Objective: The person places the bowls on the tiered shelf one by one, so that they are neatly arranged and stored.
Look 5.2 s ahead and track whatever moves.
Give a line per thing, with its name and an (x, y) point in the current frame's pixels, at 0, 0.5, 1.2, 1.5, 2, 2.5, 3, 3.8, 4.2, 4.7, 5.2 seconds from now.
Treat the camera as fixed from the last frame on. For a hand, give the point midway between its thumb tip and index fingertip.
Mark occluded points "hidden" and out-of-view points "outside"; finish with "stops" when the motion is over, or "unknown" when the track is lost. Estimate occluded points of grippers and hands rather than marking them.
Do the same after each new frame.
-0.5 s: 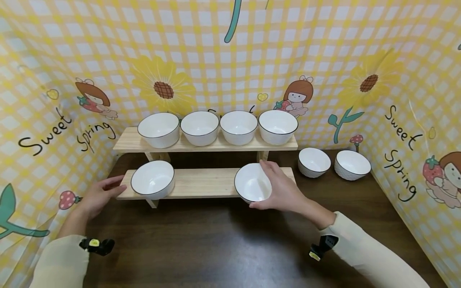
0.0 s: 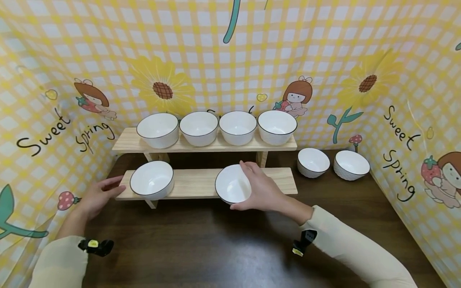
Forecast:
white bowl with black rim: (234, 185) (216, 182) (203, 180) (200, 180) (194, 180) stops
right hand: (228, 181) (211, 179) (198, 177) (194, 177) (189, 177) (187, 176) (186, 177) (202, 185) (219, 192) (245, 195) (272, 195)

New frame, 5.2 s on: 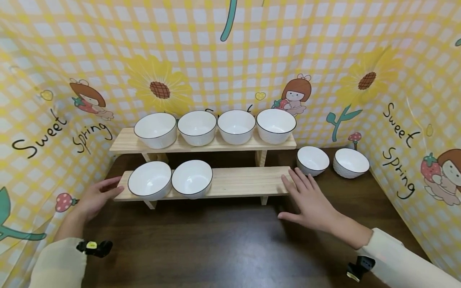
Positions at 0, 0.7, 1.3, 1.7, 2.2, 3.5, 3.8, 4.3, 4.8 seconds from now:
right hand: (272, 195) (306, 183) (330, 169) (339, 162) (341, 157) (339, 158) (340, 160) stops

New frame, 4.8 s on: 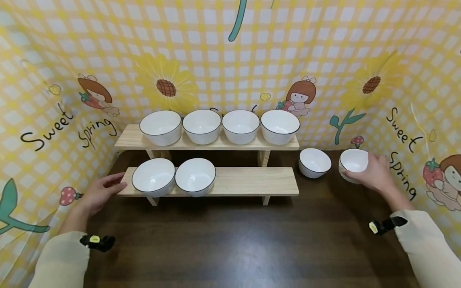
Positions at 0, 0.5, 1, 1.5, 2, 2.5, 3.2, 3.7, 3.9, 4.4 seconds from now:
white bowl with black rim: (356, 165) (345, 162) (323, 167) (298, 171) (275, 174) (256, 176) (239, 175) stops
right hand: (346, 164) (335, 160) (314, 165) (289, 170) (267, 171) (248, 173) (230, 172) stops

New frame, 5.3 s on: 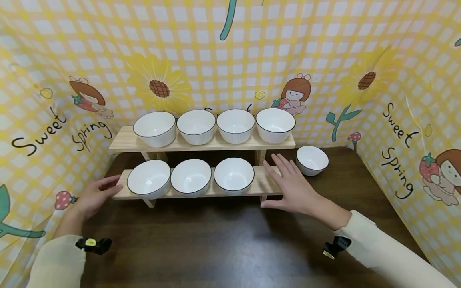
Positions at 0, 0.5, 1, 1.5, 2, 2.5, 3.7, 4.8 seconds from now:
right hand: (255, 182) (278, 179) (299, 167) (310, 156) (303, 154) (299, 155) (305, 158) (307, 161)

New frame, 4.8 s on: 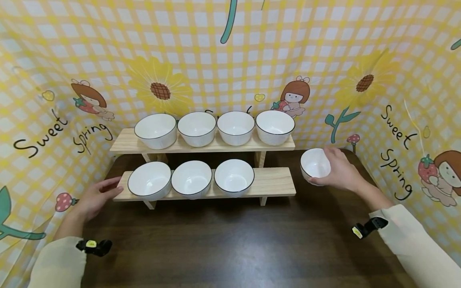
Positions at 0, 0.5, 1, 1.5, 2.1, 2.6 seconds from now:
white bowl with black rim: (317, 166) (305, 170) (291, 173) (278, 176) (273, 176) (272, 175)
right hand: (307, 163) (296, 167) (282, 170) (269, 172) (263, 172) (263, 172)

